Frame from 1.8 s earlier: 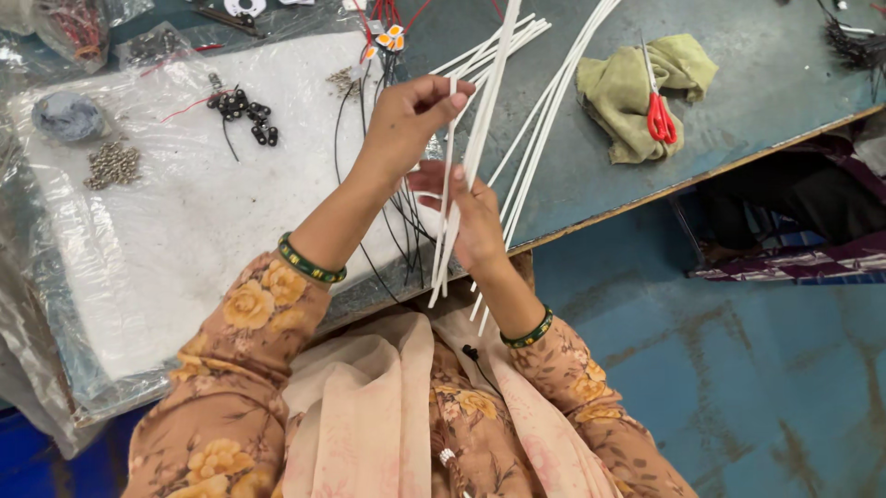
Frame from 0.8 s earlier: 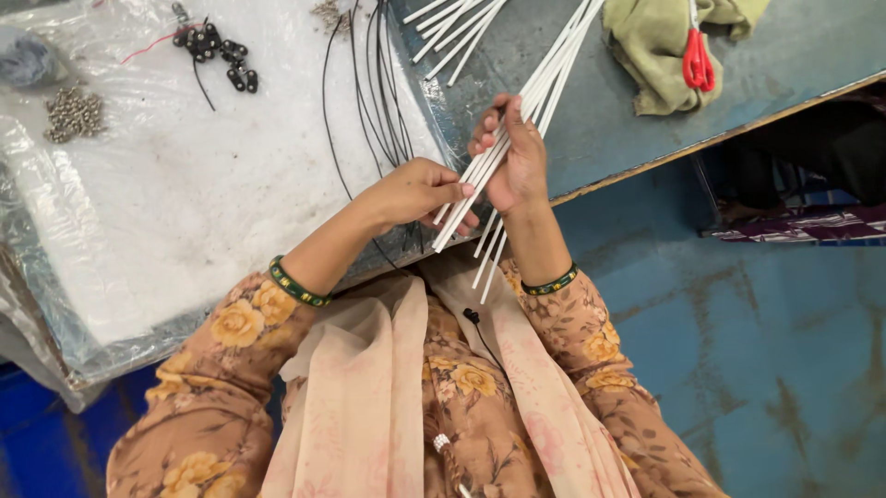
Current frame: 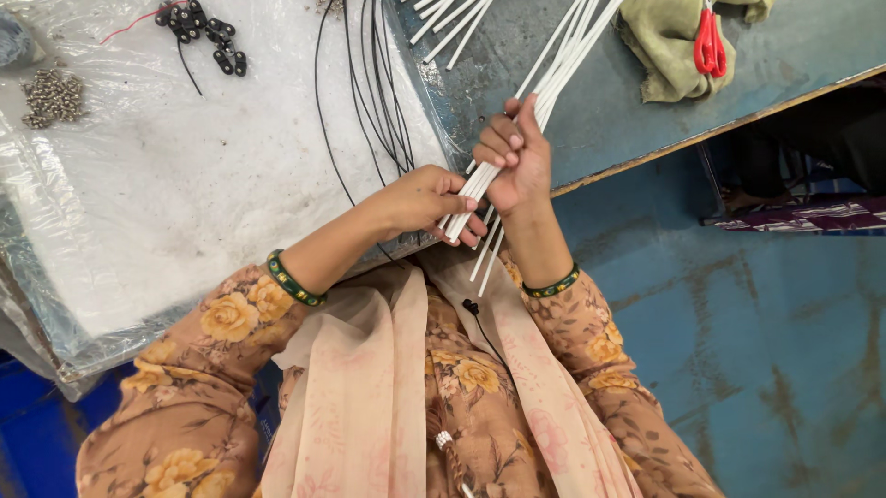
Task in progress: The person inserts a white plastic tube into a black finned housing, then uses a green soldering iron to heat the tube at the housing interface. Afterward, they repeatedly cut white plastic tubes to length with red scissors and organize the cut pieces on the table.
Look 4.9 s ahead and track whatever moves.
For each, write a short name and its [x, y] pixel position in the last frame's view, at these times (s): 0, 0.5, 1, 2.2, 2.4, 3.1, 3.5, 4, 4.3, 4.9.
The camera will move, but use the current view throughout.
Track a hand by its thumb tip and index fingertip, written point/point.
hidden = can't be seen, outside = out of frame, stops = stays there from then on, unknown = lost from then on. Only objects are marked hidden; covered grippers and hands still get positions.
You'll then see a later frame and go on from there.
red-handled scissors: [707, 28] [707, 28] [707, 28] [707, 28] [707, 28] [705, 21] [696, 29] [572, 161] [528, 98] [499, 94]
bundle of white plastic tubes: [519, 131] [525, 85] [561, 59] [563, 94] [561, 69] [491, 50] [486, 48] outside [516, 13] [463, 11]
left hand: [471, 200]/[479, 211] [346, 120]/[348, 75] [436, 165]/[445, 178] [490, 137]/[465, 112] [486, 108]/[459, 85] [443, 75]/[438, 103] [436, 69]/[448, 102] [460, 12]/[465, 37] [475, 45]/[472, 56] [448, 40]/[452, 41]
right hand: [538, 95]/[515, 106] [541, 62]/[509, 97] [528, 60]/[504, 110] [550, 67]/[518, 76] [532, 59]/[501, 77] [665, 68]/[684, 56] [679, 76]/[706, 53] [556, 193]/[534, 158] [523, 143]/[493, 116] [483, 139]/[481, 123]

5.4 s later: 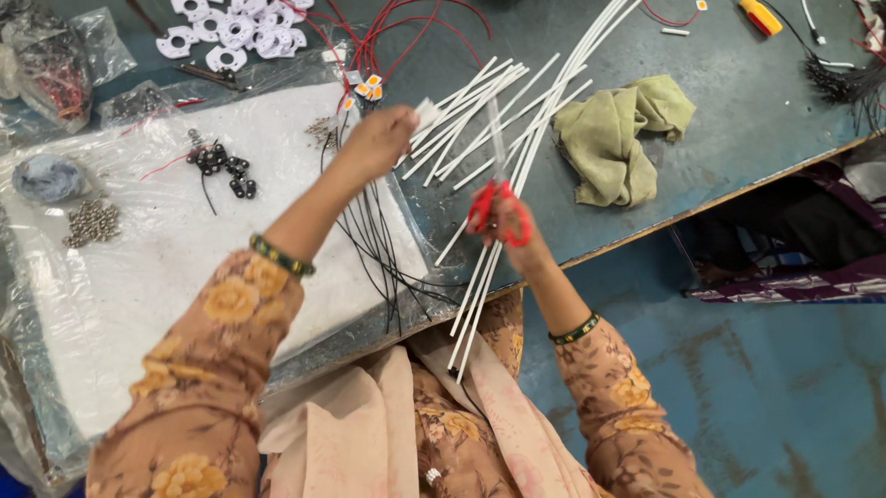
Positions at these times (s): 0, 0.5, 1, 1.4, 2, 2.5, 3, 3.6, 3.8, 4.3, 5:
red-handled scissors: [498, 187] [567, 213] [565, 210] [566, 208] [552, 169] [545, 183] stops
bundle of white plastic tubes: [415, 122] [481, 65] [432, 94] stops
bunch of cut white tubes: [509, 127] [509, 127] [520, 121] [501, 112] [443, 104] [526, 156] [528, 201] [522, 199] [506, 207] [497, 204] [489, 195]
left hand: [419, 118]/[424, 131] [480, 60]/[480, 59] [501, 147]/[483, 115] [495, 111]/[484, 103] [440, 107]/[452, 112] [493, 182]/[500, 186] [426, 145]/[414, 133] [439, 227]/[439, 221] [431, 238]/[433, 234] [435, 259]/[437, 261] [305, 223]/[331, 179]
right hand: [513, 200]/[480, 199] [522, 230]/[542, 211] [514, 226]/[543, 211] [517, 220]/[546, 207] [542, 208]/[571, 183] [526, 154]/[506, 143] [542, 178]/[527, 176] [522, 186]/[506, 176] [521, 184]/[506, 170] [521, 179]/[504, 166] [501, 174]/[489, 165]

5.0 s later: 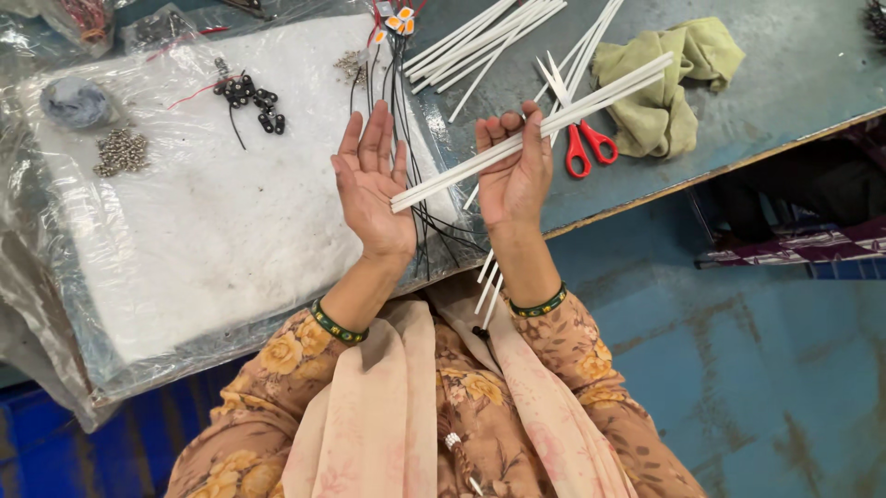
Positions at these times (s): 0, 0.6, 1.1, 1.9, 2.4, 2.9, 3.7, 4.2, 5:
red-handled scissors: [574, 125] [574, 125] [574, 121] [585, 171] [508, 211] [510, 220] [503, 221] [510, 223] [570, 172]
bunch of cut white tubes: [532, 131] [494, 138] [455, 130] [448, 144] [468, 153] [473, 163] [481, 179] [488, 187] [426, 120]
left hand: [335, 162]/[360, 119] [508, 121]/[505, 125] [464, 114]/[476, 138] [451, 143]/[465, 159] [473, 157]/[469, 164] [473, 166]/[478, 177] [475, 182]/[482, 203] [482, 189]/[487, 211] [491, 41]/[497, 54]
right hand: [537, 118]/[524, 109] [462, 168]/[449, 159] [577, 168]/[599, 148] [568, 216]/[567, 177] [505, 262]/[494, 210] [491, 254]/[505, 227] [492, 265]/[491, 229] [514, 266]/[484, 213] [549, 203]/[568, 175]

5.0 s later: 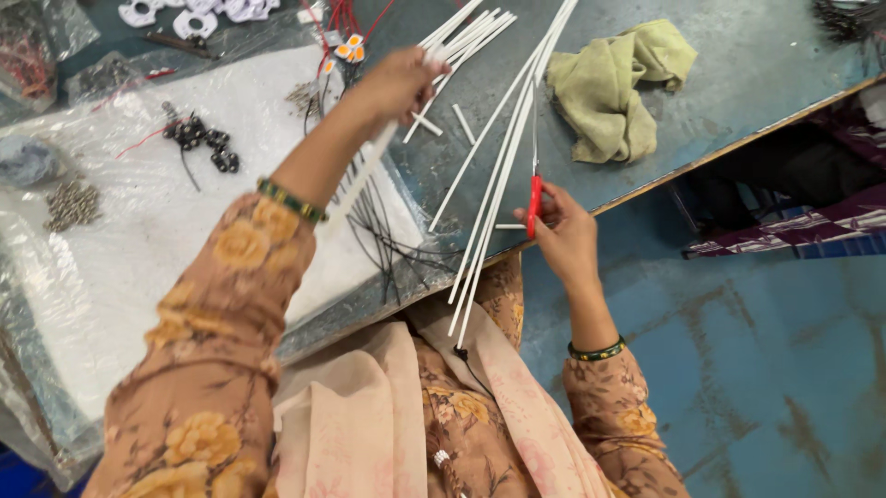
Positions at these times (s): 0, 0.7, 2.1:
red-handled scissors: [534, 183] [560, 146] [562, 145]
bunch of cut white tubes: [381, 145] [445, 67] [445, 67]
bunch of long white tubes: [505, 152] [505, 152] outside
left hand: [444, 59]/[452, 71] [499, 98]/[478, 95] [418, 23]/outside
right hand: [519, 213]/[536, 184] [553, 183]/[572, 161] [475, 221]/[473, 206]

